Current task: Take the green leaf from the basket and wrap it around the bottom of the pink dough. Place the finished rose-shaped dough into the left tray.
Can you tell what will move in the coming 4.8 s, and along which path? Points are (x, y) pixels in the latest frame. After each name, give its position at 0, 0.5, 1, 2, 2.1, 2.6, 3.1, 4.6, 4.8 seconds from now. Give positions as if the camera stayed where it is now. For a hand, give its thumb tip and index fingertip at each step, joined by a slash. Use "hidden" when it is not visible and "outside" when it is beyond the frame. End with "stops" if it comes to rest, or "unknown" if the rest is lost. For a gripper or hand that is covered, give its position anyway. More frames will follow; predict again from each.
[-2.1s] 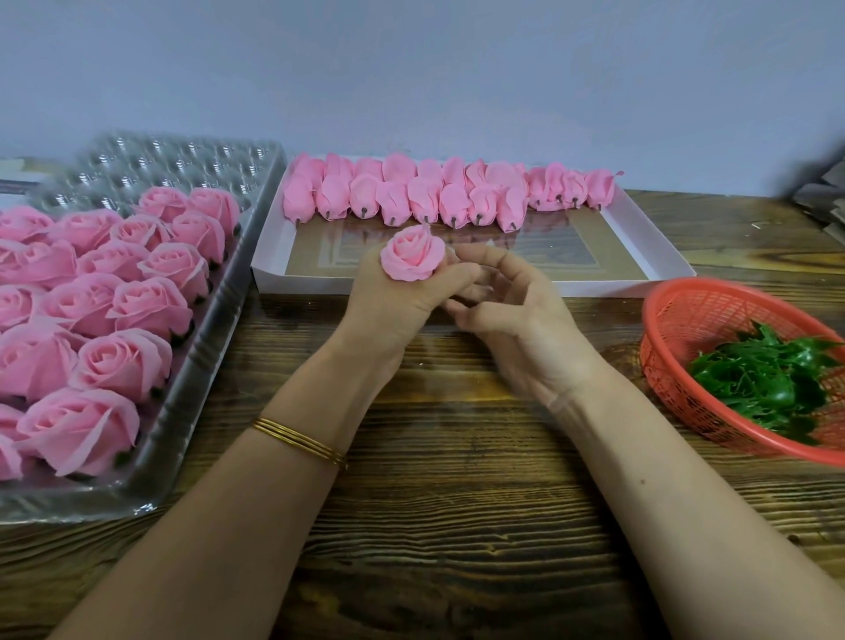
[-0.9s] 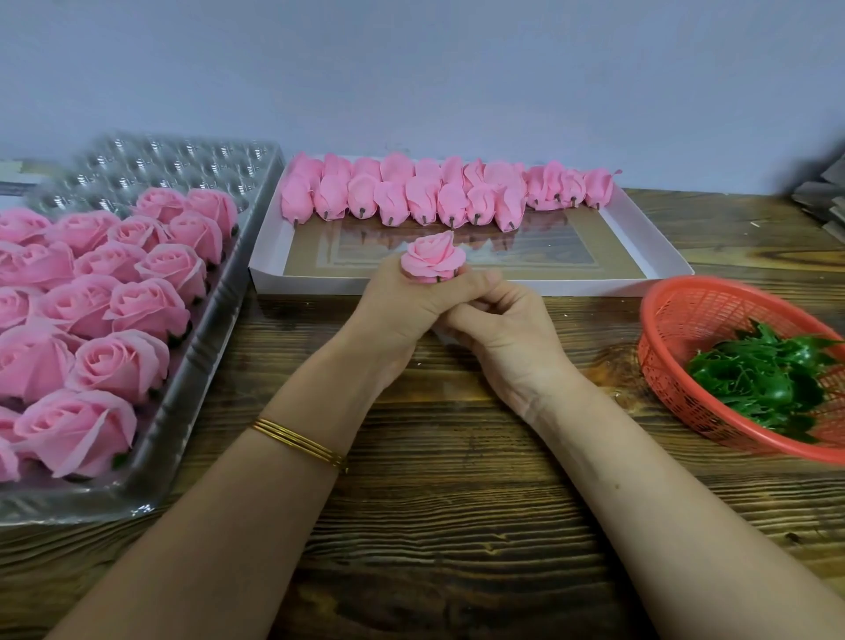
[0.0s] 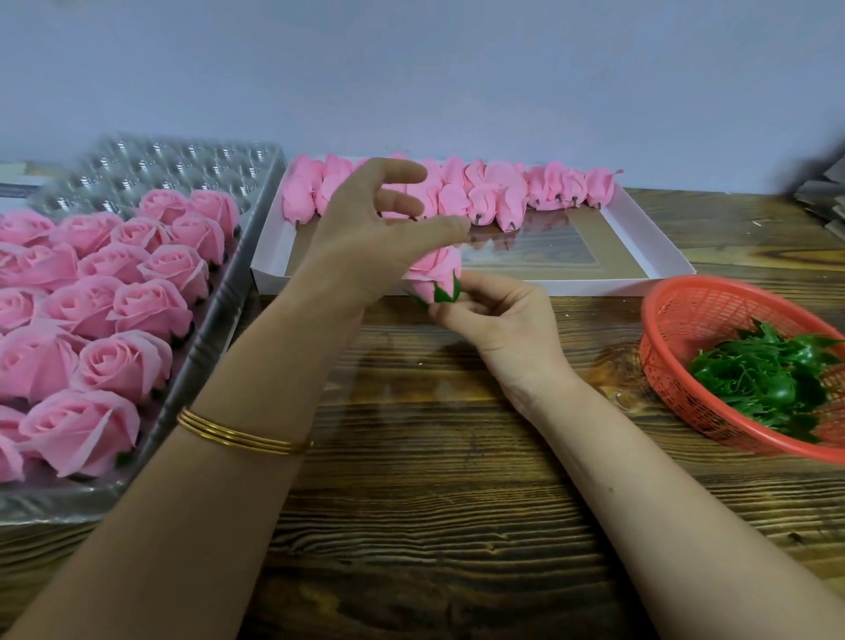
pink rose with green leaf base: (434, 273) (441, 271) (434, 272) (416, 256) (396, 215) (168, 45) hidden (120, 203) (118, 205)
left hand: (474, 219)/(430, 176) (485, 273)/(455, 241) (458, 289)/(435, 271) (426, 270)/(416, 259) (410, 236)/(405, 228) (200, 69)/(190, 65) (138, 174)/(126, 175) (119, 212)/(121, 216) (121, 211)/(119, 216)
right hand: (428, 309)/(425, 280) (423, 329)/(428, 311) (415, 329)/(413, 285) (431, 331)/(422, 294) stops

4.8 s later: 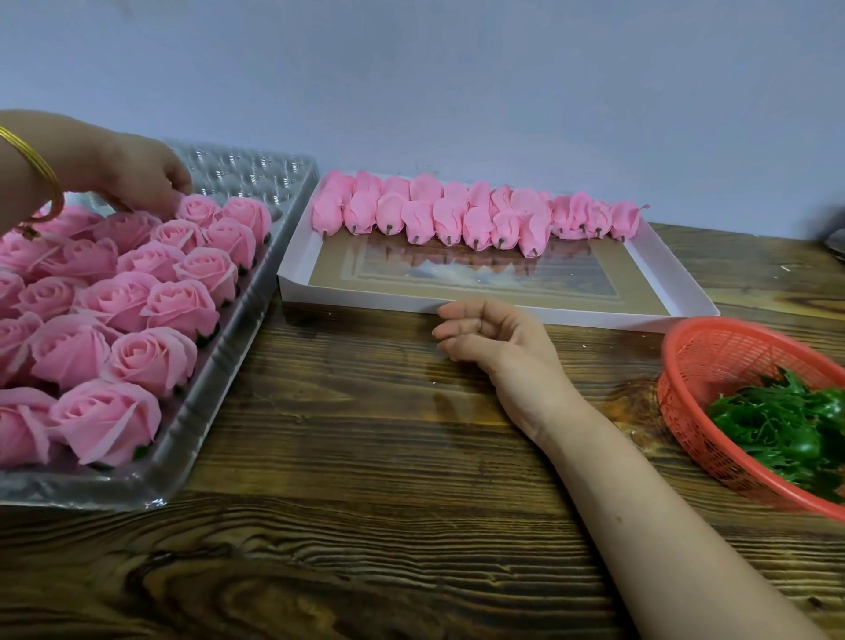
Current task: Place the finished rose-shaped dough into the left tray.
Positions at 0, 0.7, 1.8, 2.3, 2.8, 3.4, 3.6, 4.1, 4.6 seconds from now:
left hand: (160, 211)/(158, 215) (162, 214)/(164, 205) (157, 222)/(165, 215) (139, 207)/(159, 213) (179, 175)/(194, 167) (416, 158)/(429, 162) (427, 213)/(441, 207) (412, 269)/(425, 254) (417, 280)/(431, 263)
right hand: (443, 349)/(438, 316) (442, 349)/(437, 316) (443, 349)/(437, 315) (444, 349)/(438, 315) (445, 349)/(438, 314) (444, 348)/(440, 315) (446, 346)/(441, 314) (492, 302)/(488, 281) (554, 234)/(559, 228)

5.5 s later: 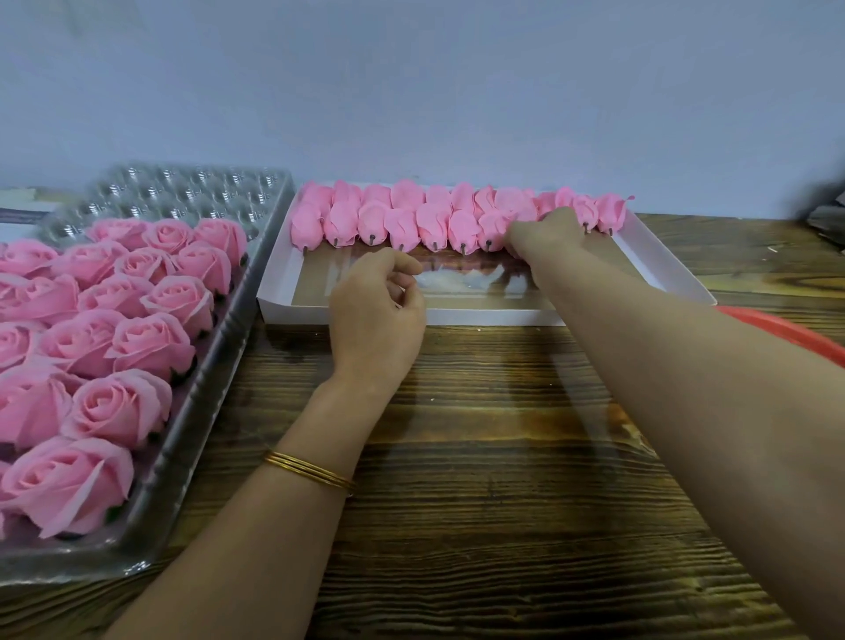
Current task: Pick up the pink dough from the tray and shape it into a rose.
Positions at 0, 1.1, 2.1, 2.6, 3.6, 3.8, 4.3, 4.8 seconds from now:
pink dough rosebud: hidden (523, 231) (505, 220) (466, 257) (449, 297) (452, 297) (445, 298) (442, 301)
left hand: (410, 286)/(421, 267) (408, 287)/(420, 269) (432, 280)/(432, 265) (468, 274)/(483, 278) (492, 312)/(491, 301) (489, 315)/(500, 301) (485, 317)/(493, 299) (486, 316)/(480, 313)
right hand: (508, 235)/(526, 229) (524, 237)/(536, 232) (498, 240)/(518, 235) (452, 288)/(476, 265) (440, 336)/(470, 287) (444, 333)/(478, 287) (435, 339)/(475, 282) (446, 341)/(480, 273)

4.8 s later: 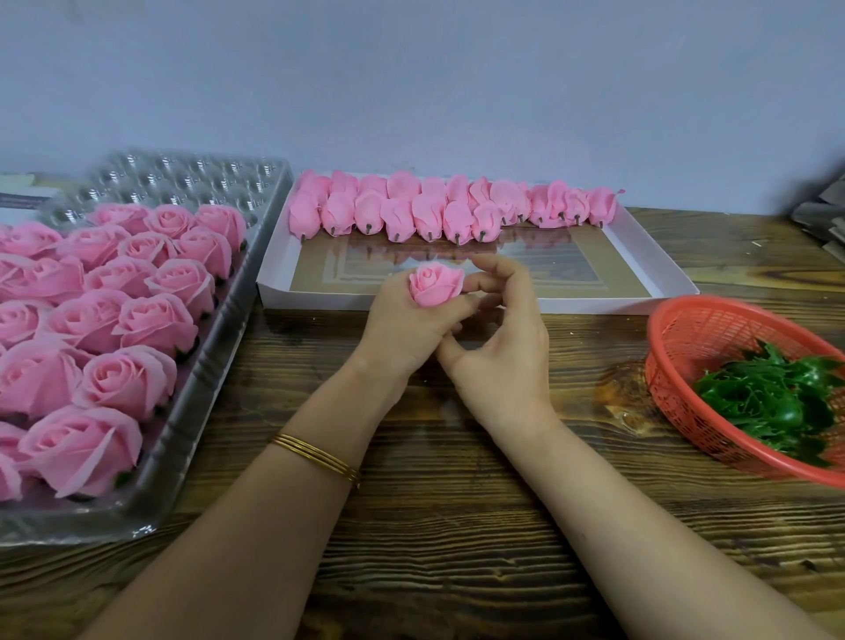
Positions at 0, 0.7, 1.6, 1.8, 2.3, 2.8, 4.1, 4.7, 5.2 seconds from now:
pink dough rosebud: (436, 285) (423, 279) (434, 281) (439, 282) (436, 281) (440, 289) (447, 298) (447, 305) (432, 290)
left hand: (478, 302)/(472, 298) (466, 288)/(459, 297) (485, 300)/(472, 301) (491, 310)/(476, 296) (486, 294)/(461, 307) (500, 335)/(486, 311) (489, 307)/(466, 308) (480, 325)/(455, 328) (478, 282)/(463, 312)
right hand: (440, 325)/(472, 260) (430, 330)/(469, 267) (417, 329)/(432, 282) (417, 334)/(434, 312) (411, 337)/(436, 305) (420, 335)/(431, 304) (464, 283)/(452, 284) (449, 299)/(445, 295) (483, 276)/(456, 304)

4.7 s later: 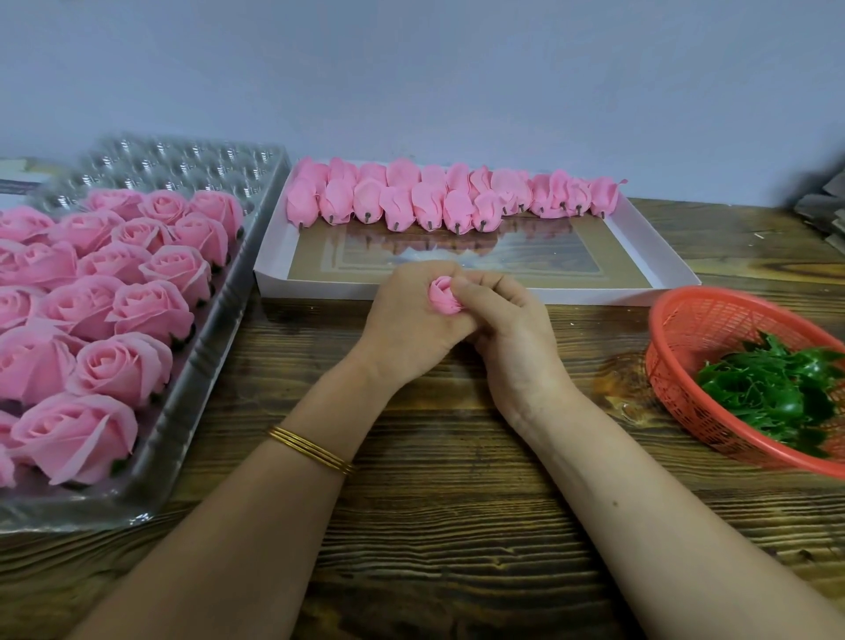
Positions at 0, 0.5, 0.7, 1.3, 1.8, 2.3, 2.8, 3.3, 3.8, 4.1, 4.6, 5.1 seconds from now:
pink dough rosebud: (446, 294) (432, 279) (426, 271) (424, 268) (430, 268) (428, 273) (427, 272) (424, 270) (425, 268) (428, 270) (439, 277) (444, 285)
left hand: (480, 314)/(455, 317) (479, 271)/(462, 301) (474, 254)/(460, 288) (476, 244)/(460, 269) (490, 276)/(478, 283) (478, 264)/(482, 284) (480, 262)/(485, 280) (481, 259)/(483, 282) (485, 275)/(486, 282) (482, 272)/(487, 288) (486, 271)/(469, 287) (482, 288)/(491, 286)
right hand: (449, 288)/(444, 284) (484, 265)/(456, 293) (466, 285)/(455, 293) (420, 317)/(431, 292) (427, 309)/(426, 284) (440, 300)/(420, 285) (419, 323)/(423, 297) (419, 326)/(421, 302) (421, 322)/(425, 291) (424, 325)/(423, 303) (469, 271)/(453, 261) (460, 274)/(441, 269)

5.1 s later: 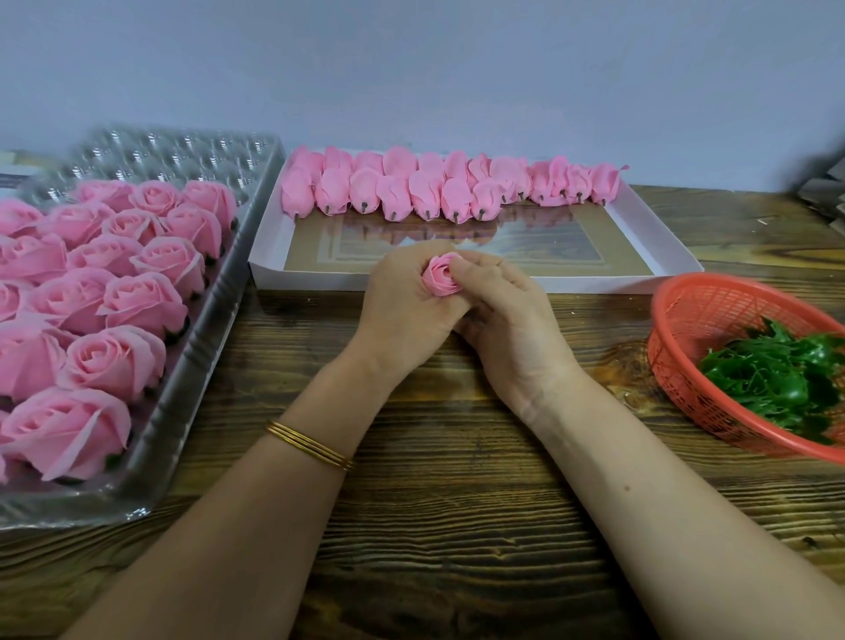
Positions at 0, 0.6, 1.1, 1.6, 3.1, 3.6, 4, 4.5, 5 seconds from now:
pink dough rosebud: (442, 274) (443, 278) (428, 260) stops
left hand: (481, 277)/(490, 274) (489, 274)/(462, 286) (475, 244)/(455, 277) (478, 246)/(468, 257) (492, 273)/(482, 283) (484, 269)/(480, 281) (487, 278)/(486, 282) (486, 279)/(488, 279) (481, 266)/(467, 285)
right hand: (459, 262)/(439, 258) (445, 272)/(437, 273) (462, 289)/(449, 268) (417, 313)/(438, 268) (425, 319)/(422, 271) (415, 316)/(429, 256) (426, 319)/(418, 281) (425, 319)/(424, 272) (415, 326)/(422, 275)

